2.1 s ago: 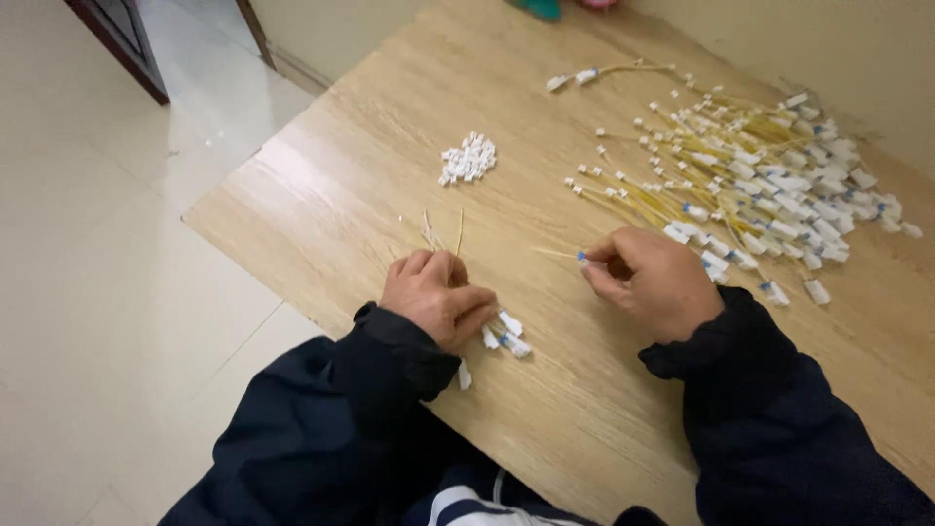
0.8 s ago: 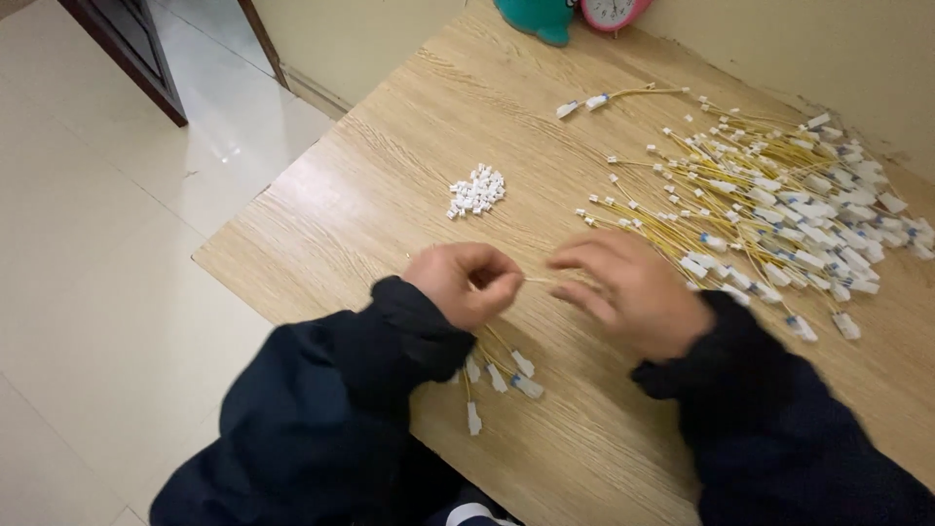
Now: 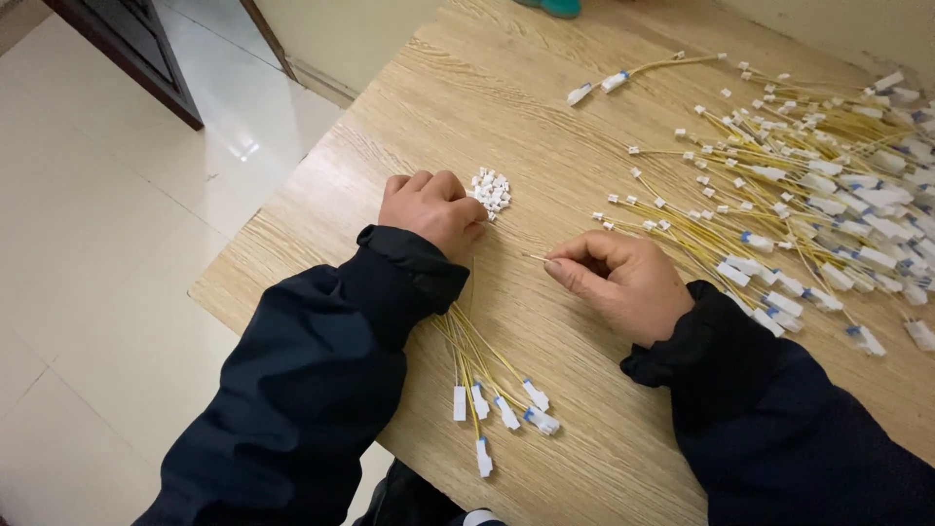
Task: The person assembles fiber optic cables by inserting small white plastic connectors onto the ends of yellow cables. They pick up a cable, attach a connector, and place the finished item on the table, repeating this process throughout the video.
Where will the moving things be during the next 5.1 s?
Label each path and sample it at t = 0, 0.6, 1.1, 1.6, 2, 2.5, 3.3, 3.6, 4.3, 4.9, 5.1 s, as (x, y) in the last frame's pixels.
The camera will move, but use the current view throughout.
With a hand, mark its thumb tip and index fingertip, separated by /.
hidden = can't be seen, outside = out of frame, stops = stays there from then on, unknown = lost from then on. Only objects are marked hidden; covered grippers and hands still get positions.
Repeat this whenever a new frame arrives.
yellow cable with white and blue plug: (577, 264) (584, 261) (579, 270) (580, 276) (588, 274) (585, 293) (595, 295) stops
small white plastic connector: hidden (491, 227) hidden hidden hidden (508, 266) (522, 279) (522, 279) (528, 289) stops
left hand: (479, 228)/(475, 216) (493, 231)/(487, 223) (532, 285)/(532, 262) (534, 280)/(532, 263) (524, 274)/(521, 252) (502, 265)/(510, 249) (520, 287)/(513, 247) (521, 289)/(511, 248) (527, 297)/(519, 259) (530, 300)/(521, 264) (526, 294)/(522, 263)
right hand: (553, 261)/(551, 257) (558, 261)/(557, 259) (555, 275)/(553, 274) (549, 281)/(547, 280) (565, 265)/(561, 278) (548, 292)/(544, 292) (564, 287)/(558, 289) (566, 291)/(556, 293) (567, 294)/(566, 299) stops

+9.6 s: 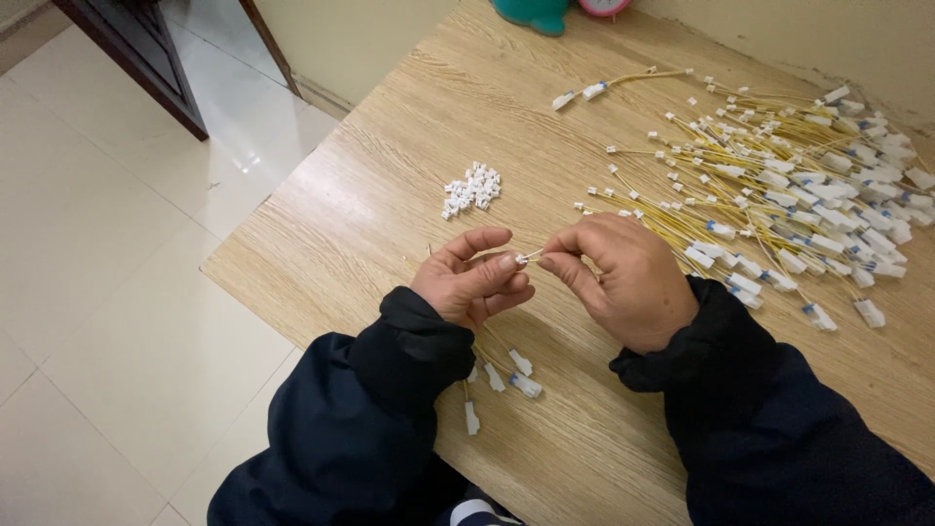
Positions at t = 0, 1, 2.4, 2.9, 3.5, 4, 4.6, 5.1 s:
yellow cable with white and blue plug: (570, 257) (569, 259) (567, 268) (631, 229) (650, 264) hidden hidden hidden
small white plastic connector: (522, 260) (523, 264) (526, 269) (587, 223) (601, 222) stops
yellow cable with white and blue plug: (491, 332) (491, 332) (491, 332) (491, 332) (459, 331) (510, 291) (542, 323) (546, 310)
left hand: (511, 262)/(505, 239) (514, 265)/(508, 241) (522, 269)/(509, 242) (453, 224)/(441, 194) (486, 310)/(474, 259) (481, 306)/(449, 236) (585, 277)/(580, 278) (532, 273)/(530, 278)
right hand: (543, 251)/(548, 255) (544, 255)/(551, 259) (537, 266)/(546, 267) (602, 227)/(607, 227) (514, 361)/(521, 341) (578, 286)/(591, 278) (592, 283)/(590, 271) (627, 286)/(621, 277)

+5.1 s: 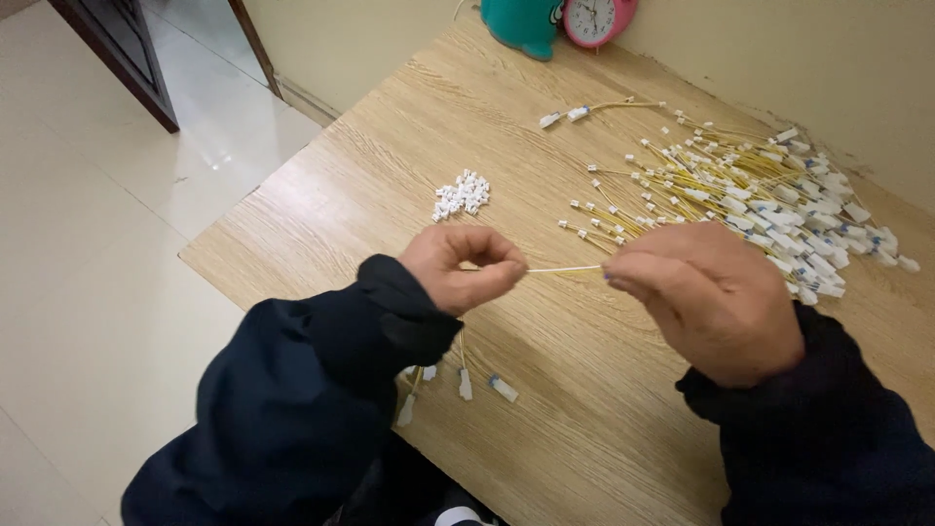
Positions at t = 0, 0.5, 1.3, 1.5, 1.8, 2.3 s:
yellow cable with white and blue plug: (562, 269) (535, 262) (533, 247) (533, 242) stops
left hand: (521, 269)/(518, 274) (508, 262)/(504, 266) (501, 265)/(496, 260) (502, 264)/(499, 260) (511, 271)/(503, 262) (504, 264)/(500, 263)
right hand: (613, 277)/(609, 268) (523, 280)/(531, 246) (511, 257)/(509, 254) (510, 256)/(509, 255) (510, 252)/(510, 256) (509, 255)/(512, 265)

